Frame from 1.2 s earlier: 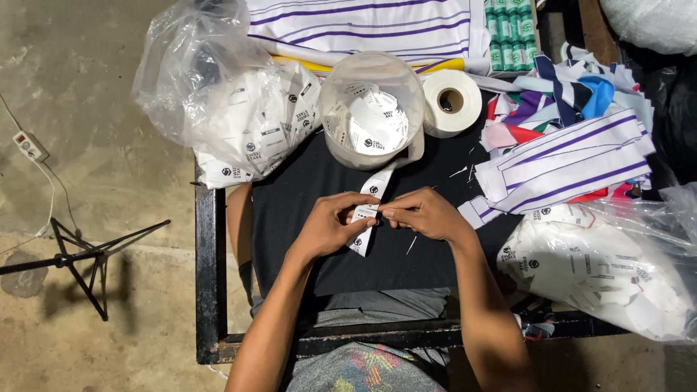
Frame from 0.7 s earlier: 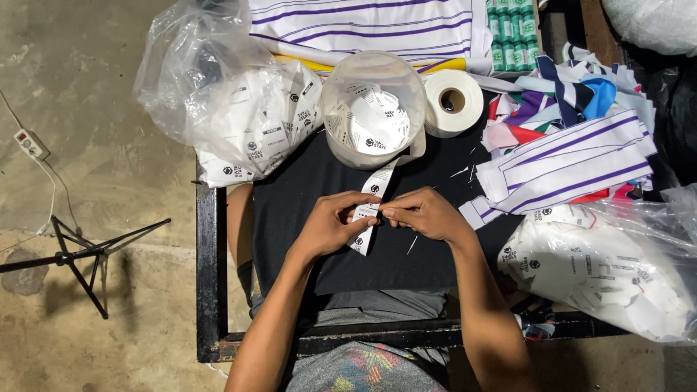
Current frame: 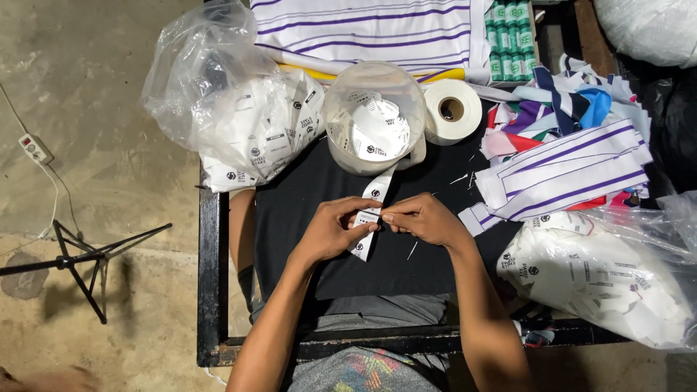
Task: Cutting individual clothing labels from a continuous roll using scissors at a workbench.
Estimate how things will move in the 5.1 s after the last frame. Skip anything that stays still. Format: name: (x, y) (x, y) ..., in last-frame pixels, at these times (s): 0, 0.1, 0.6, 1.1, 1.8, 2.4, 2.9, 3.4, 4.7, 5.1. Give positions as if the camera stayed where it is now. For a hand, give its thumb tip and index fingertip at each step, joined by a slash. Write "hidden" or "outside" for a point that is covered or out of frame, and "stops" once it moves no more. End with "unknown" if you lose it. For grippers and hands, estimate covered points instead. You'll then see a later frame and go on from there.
small thread snip scissors: (388, 216) (387, 216) (411, 202) (416, 202) (404, 201) (397, 204) (393, 208) stops
white printed label strip: (375, 196) (373, 197) (387, 200) (386, 198) (387, 197) (396, 192) stops
single white clothing label: (363, 242) (363, 243) (364, 251) (362, 211) (369, 213) (365, 217) stops
left hand: (375, 227)/(380, 206) (375, 227)/(380, 205) (373, 253)/(384, 236) (372, 212)/(369, 198) (373, 217)/(373, 209) (369, 210)/(371, 206) stops
right hand: (389, 217)/(378, 220) (390, 218)/(380, 219) (394, 216)/(386, 194) (386, 213)/(387, 206) (381, 206)/(378, 205) (386, 206)/(375, 194) (383, 211)/(371, 199) stops

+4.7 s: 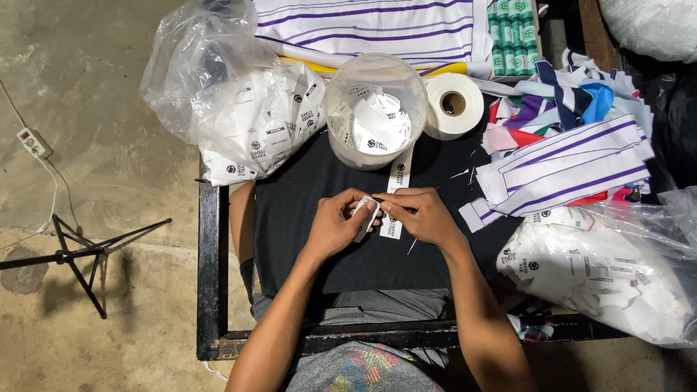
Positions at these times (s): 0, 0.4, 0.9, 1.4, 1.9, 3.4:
small thread snip scissors: (393, 204) (392, 203) (391, 203) (391, 204) (391, 203) (414, 189)
left hand: (371, 204)/(375, 204) (373, 204)/(377, 203) (372, 203)/(376, 204) (372, 204)/(377, 204) (373, 206)/(378, 206) (375, 108)/(392, 113)
right hand: (382, 204)/(370, 194) (381, 203)/(369, 194) (381, 205)/(368, 195) (381, 205)/(368, 194) (383, 203)/(370, 194) (399, 185)/(396, 176)

